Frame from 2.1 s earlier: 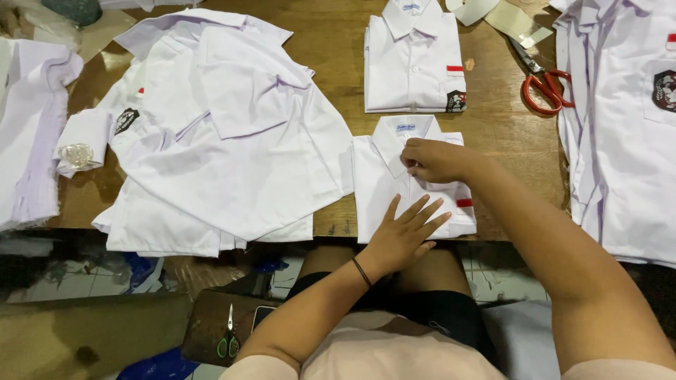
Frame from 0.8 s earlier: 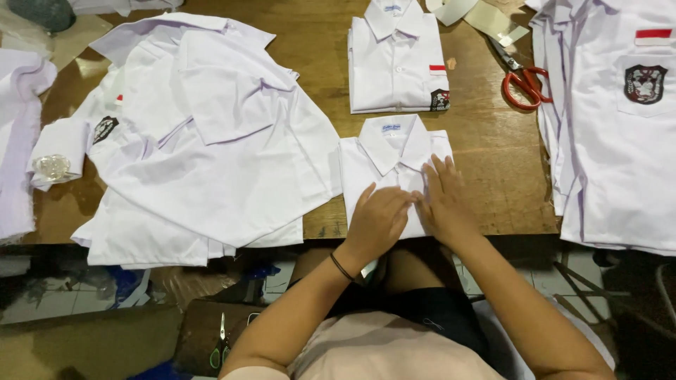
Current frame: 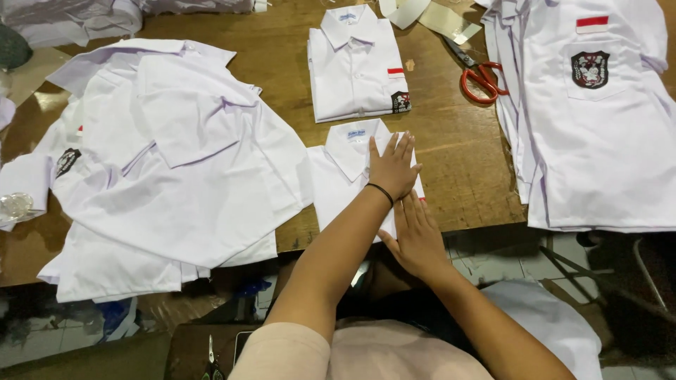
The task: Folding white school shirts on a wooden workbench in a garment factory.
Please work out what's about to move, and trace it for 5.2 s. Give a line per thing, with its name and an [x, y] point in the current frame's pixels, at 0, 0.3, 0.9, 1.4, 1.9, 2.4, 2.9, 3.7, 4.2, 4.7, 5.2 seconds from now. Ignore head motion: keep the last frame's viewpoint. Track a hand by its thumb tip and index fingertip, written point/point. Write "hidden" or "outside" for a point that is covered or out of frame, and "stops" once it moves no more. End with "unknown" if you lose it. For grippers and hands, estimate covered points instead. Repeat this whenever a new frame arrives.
left hand: [421, 164]/[412, 140] [418, 157]/[413, 136] [355, 217]/[345, 188] [355, 189]/[344, 160] [369, 153]/[339, 137] [366, 186]/[363, 155] [366, 193]/[363, 165] [343, 157]/[337, 138] [352, 155]/[343, 132] [353, 153]/[322, 132] [359, 191]/[346, 165]
right hand: [379, 232]/[396, 197] [386, 269]/[399, 227] [362, 214]/[361, 187] [359, 216]/[359, 189] [362, 218]/[362, 189] [362, 178]/[373, 157] [347, 154]/[366, 137] [369, 147]/[368, 125] [362, 154]/[361, 132] [358, 152]/[383, 123] [363, 185]/[366, 161]

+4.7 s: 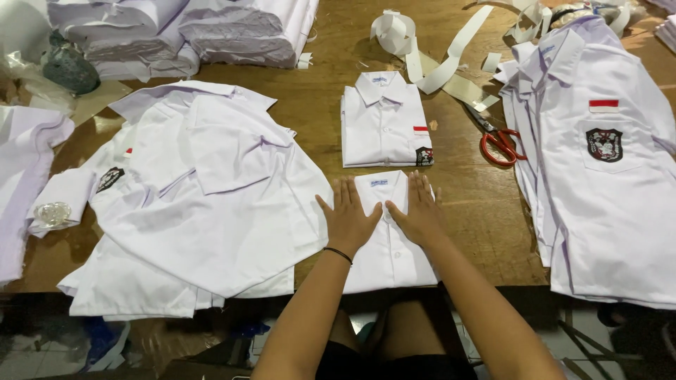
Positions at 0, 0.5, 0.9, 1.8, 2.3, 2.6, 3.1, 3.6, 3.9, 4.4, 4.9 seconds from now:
left hand: [381, 203]/[352, 180] [384, 240]/[372, 213] [373, 246]/[352, 218] [385, 275]/[371, 242] [352, 278]/[335, 247] [387, 238]/[367, 208] [362, 230]/[337, 207] [384, 210]/[361, 187] [379, 213]/[352, 191] [355, 214]/[327, 194] [390, 255]/[369, 224]
right hand: [386, 202]/[410, 178] [388, 235]/[392, 212] [399, 241]/[408, 217] [394, 281]/[406, 244] [432, 262]/[443, 234] [389, 234]/[403, 207] [409, 228]/[424, 207] [388, 209]/[402, 186] [389, 207]/[404, 187] [414, 206]/[432, 187] [393, 254]/[398, 227]

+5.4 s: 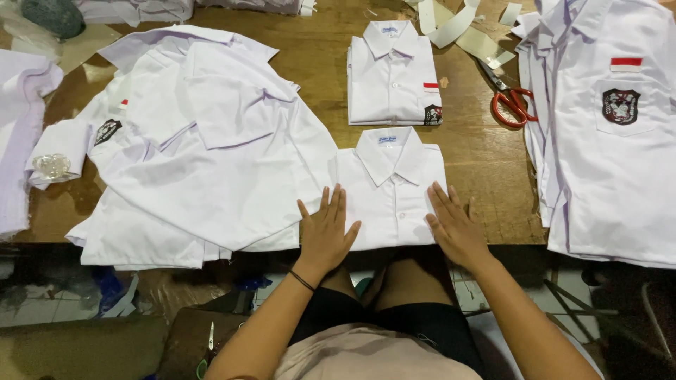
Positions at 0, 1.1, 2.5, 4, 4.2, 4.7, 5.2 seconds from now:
folded white school shirt with red flag patch: [392, 190] [392, 190] [403, 196] [395, 67] [396, 63] stops
left hand: [361, 221]/[343, 192] [371, 219]/[352, 189] [350, 196]/[347, 184] [353, 76]/[345, 56] [359, 69]/[355, 46] [425, 57]/[416, 35] [426, 57]/[413, 41]
right hand: [426, 213]/[430, 190] [429, 206]/[429, 186] [452, 190]/[445, 183] [435, 82]/[446, 68] [440, 78]/[447, 67] [438, 78]/[442, 64] [433, 85]/[437, 67]

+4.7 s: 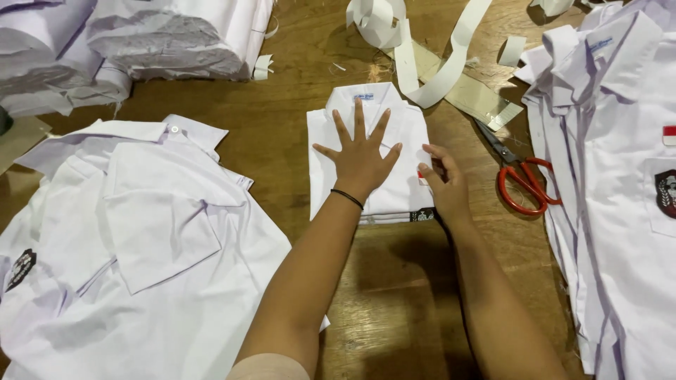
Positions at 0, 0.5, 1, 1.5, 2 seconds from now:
left hand: [400, 144]/[386, 112] [402, 143]/[385, 117] [405, 120]/[402, 97] [404, 108]/[390, 90] [361, 182]/[349, 153]
right hand: [421, 166]/[424, 146] [416, 172]/[419, 149] [416, 176]/[414, 150] stops

